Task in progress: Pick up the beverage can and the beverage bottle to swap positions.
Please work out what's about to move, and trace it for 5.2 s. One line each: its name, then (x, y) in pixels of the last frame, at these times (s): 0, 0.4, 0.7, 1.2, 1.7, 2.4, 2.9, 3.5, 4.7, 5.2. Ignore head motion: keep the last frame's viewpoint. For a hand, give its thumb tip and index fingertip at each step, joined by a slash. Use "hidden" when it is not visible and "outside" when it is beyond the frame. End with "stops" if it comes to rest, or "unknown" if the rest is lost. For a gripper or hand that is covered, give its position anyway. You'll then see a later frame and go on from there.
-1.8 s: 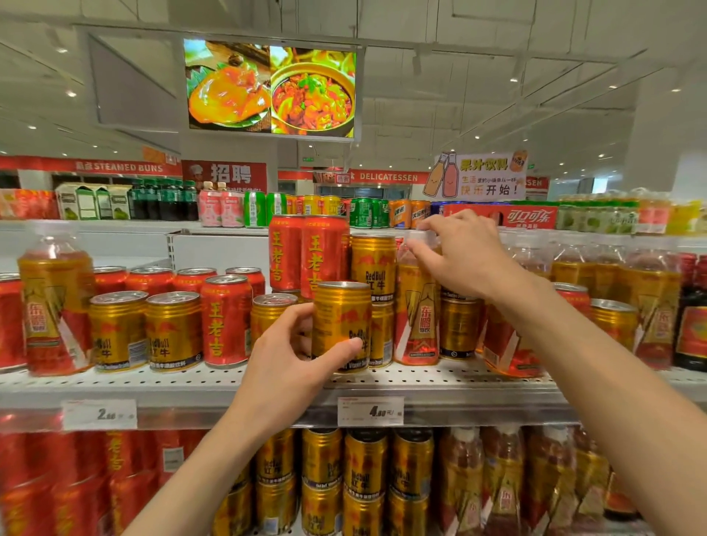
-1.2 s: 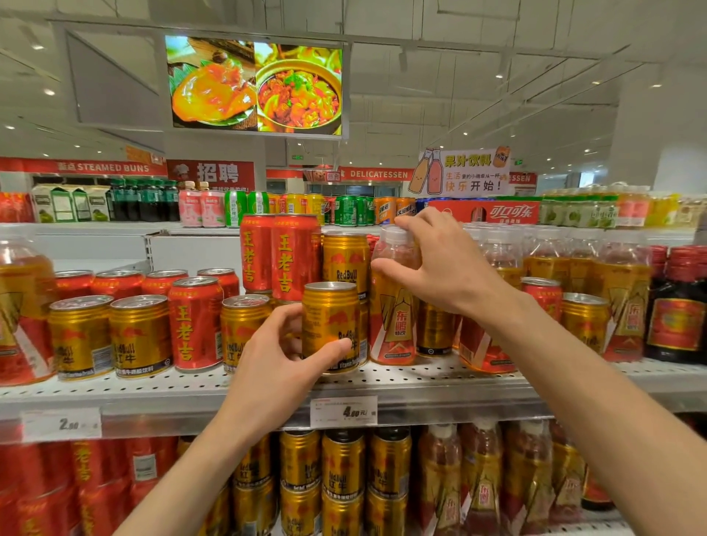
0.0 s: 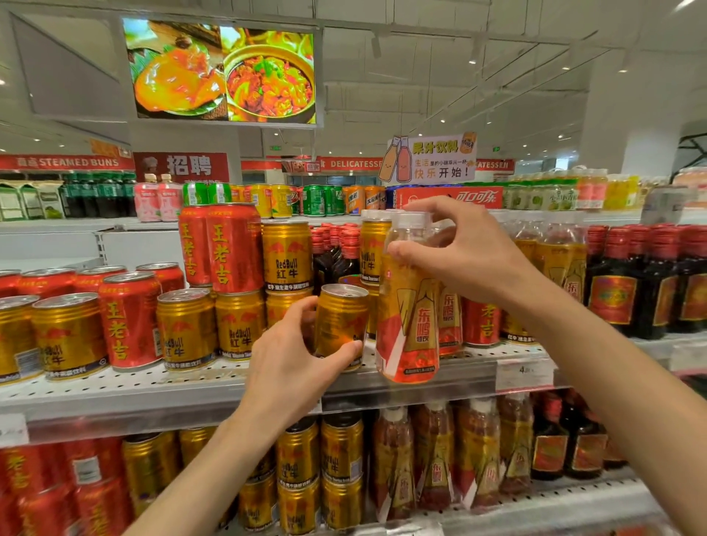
gold Red Bull can: (341, 327) (347, 325) (344, 322) (343, 316) stops
amber energy drink bottle: (409, 298) (412, 298) (412, 297) (408, 296) (407, 296) (416, 307) (503, 306) (497, 299) (553, 292) (555, 287)
gold Red Bull can: (519, 326) (519, 326) (519, 326) (519, 326) (519, 326) (519, 326) (519, 326) (551, 307) (673, 337) (671, 343)
left hand: (361, 342)/(319, 291) (366, 341)/(343, 279) (360, 334)/(347, 276) (348, 322)/(347, 270) (342, 319)/(345, 269) (423, 340)/(402, 295) (543, 337)/(473, 277) (534, 322)/(466, 275) (587, 307)/(531, 269) (589, 298)/(519, 244)
right hand: (391, 242)/(401, 203) (395, 241)/(406, 200) (395, 242)/(405, 200) (388, 242)/(398, 198) (387, 241)/(398, 198) (416, 244)/(427, 214) (513, 238)/(512, 211) (515, 296)/(517, 281) (616, 329)/(590, 288) (613, 335)/(577, 276)

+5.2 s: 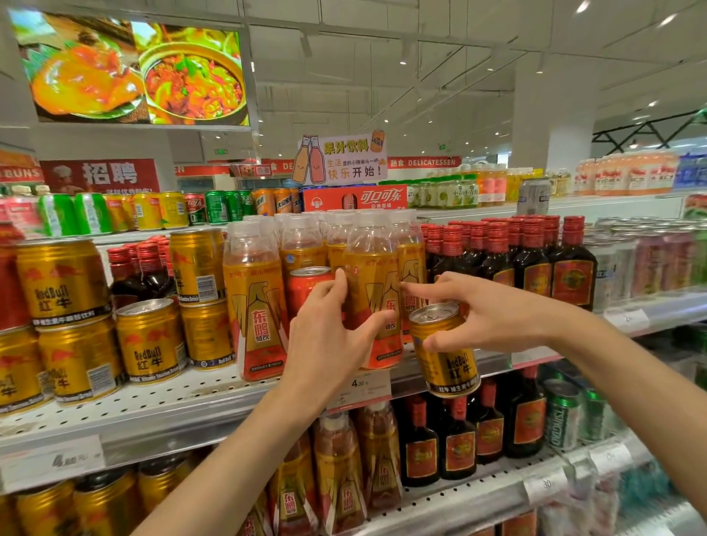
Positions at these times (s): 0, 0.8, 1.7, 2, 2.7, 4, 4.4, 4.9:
amber energy drink bottle: (372, 293) (366, 287) (356, 275) stops
gold Red Bull can: (444, 349) (440, 356) (430, 350) (410, 355) (182, 380) (134, 273) stops
left hand: (395, 304)/(336, 249) (386, 307)/(330, 271) (356, 314)/(343, 284) (388, 376)/(373, 331) (136, 432)/(139, 361) (65, 301)/(39, 229) (63, 302)/(36, 228) (66, 302)/(34, 226)
right hand: (422, 340)/(397, 279) (413, 344)/(386, 273) (416, 330)/(402, 302) (399, 329)/(393, 307) (129, 356)/(154, 320) (72, 253)/(102, 229) (74, 264)/(106, 235) (88, 262)/(105, 225)

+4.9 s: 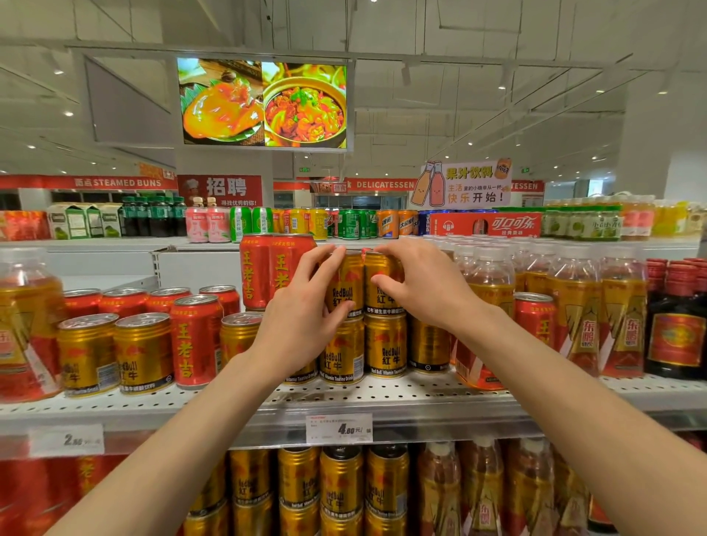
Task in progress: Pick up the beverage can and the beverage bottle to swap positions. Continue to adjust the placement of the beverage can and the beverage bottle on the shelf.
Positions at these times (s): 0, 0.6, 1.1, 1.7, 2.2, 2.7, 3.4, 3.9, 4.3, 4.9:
red herbal tea can: (535, 324) (535, 324) (535, 324) (535, 324) (535, 324) (545, 339) (568, 339) (567, 366) (528, 375) (348, 376)
left hand: (352, 302)/(340, 241) (351, 302)/(340, 241) (340, 347)/(328, 308) (369, 467)/(358, 427) (484, 398)/(465, 360) (485, 383)/(466, 351) (522, 385)/(499, 349) (608, 405)/(553, 340) (553, 414)/(516, 351) (345, 417)/(334, 354)
right hand: (370, 272)/(374, 242) (377, 272)/(378, 238) (385, 326)/(391, 290) (463, 461)/(456, 430) (574, 351)/(566, 333) (538, 320)/(553, 302) (572, 317)/(588, 305) (588, 327)/(565, 310) (564, 343)/(534, 324) (371, 347)/(368, 329)

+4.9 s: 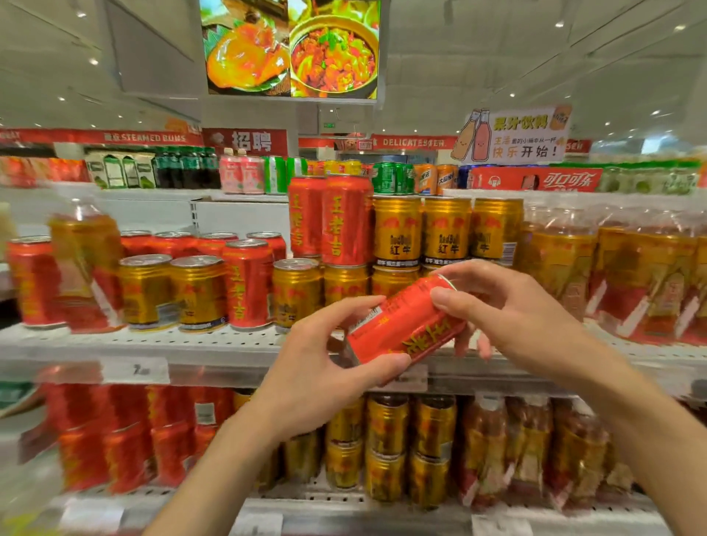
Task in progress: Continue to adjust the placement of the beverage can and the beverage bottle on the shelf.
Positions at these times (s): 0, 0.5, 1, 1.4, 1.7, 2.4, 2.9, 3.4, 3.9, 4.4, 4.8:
red herbal tea can: (405, 324) (313, 320) (266, 320) (126, 300) (39, 298) outside outside (25, 289) (62, 291) (75, 285) (73, 282)
amber energy drink bottle: (87, 261) (87, 261) (87, 261) (87, 261) (87, 261) (80, 260) (55, 255) (84, 277) (107, 291) (104, 289) (103, 301)
left hand: (405, 362)/(392, 300) (302, 355)/(297, 294) (253, 356)/(252, 295) (90, 336)/(107, 278) (4, 328)/(27, 272) outside outside (12, 315)/outside (55, 315)/(30, 258) (70, 311)/(40, 247) (59, 303)/(43, 263)
right hand: (438, 292)/(428, 276) (333, 287)/(335, 274) (287, 292)/(292, 278) (128, 268)/(153, 254) (25, 254)/(53, 249) (18, 226)/(108, 201) (3, 224)/(76, 187) (32, 241)/(93, 199) (50, 253)/(123, 209) (44, 248)/(123, 206) (37, 262)/(126, 224)

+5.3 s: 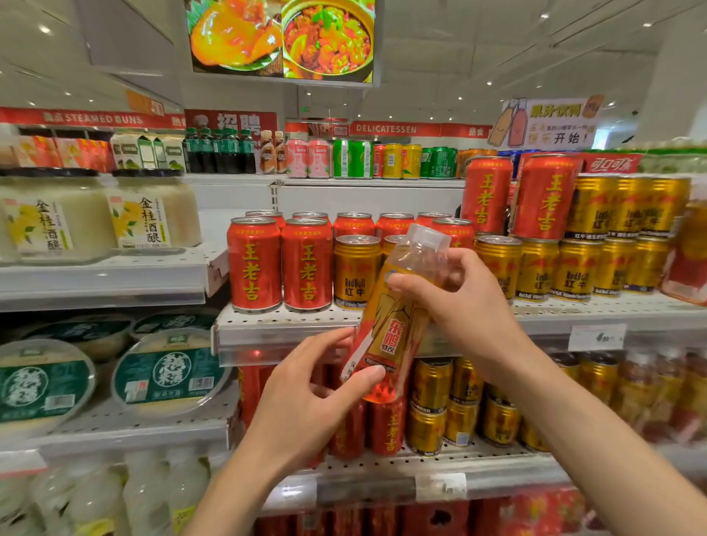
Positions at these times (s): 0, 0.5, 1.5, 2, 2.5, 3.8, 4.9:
amber energy drink bottle: (395, 315) (509, 345) outside outside outside outside outside
left hand: (378, 372)/(363, 329) (496, 387)/(471, 349) outside outside outside outside/(701, 231) outside/(702, 230)
right hand: (391, 277)/(423, 254) (537, 309)/(548, 292) outside outside outside outside outside

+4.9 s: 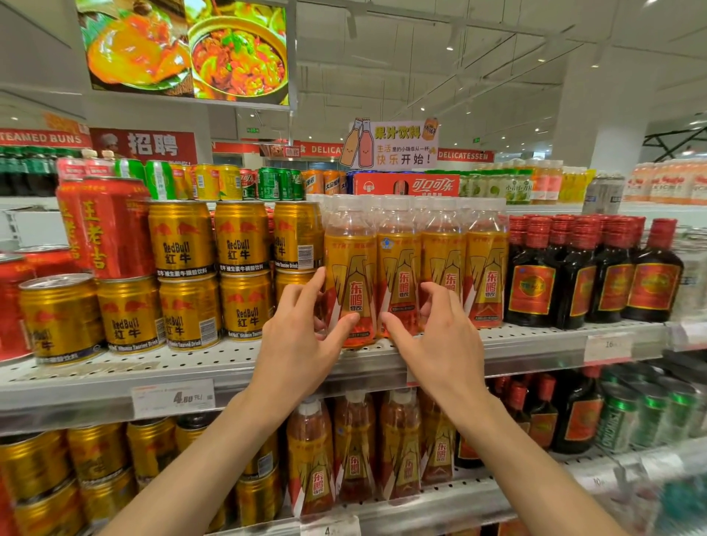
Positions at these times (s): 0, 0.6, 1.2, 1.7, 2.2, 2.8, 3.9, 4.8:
left hand: (355, 313)/(318, 260) (352, 314)/(316, 259) (353, 313)/(318, 258) (352, 311)/(316, 256) (326, 327)/(313, 285) (163, 412)/(160, 378) outside (84, 241)/(90, 209)
right hand: (385, 308)/(425, 276) (382, 236)/(415, 191) (386, 227)/(404, 171) (385, 232)/(403, 179) (373, 302)/(390, 262) (279, 437)/(283, 411) (75, 331)/(91, 316) (62, 191)/(114, 178)

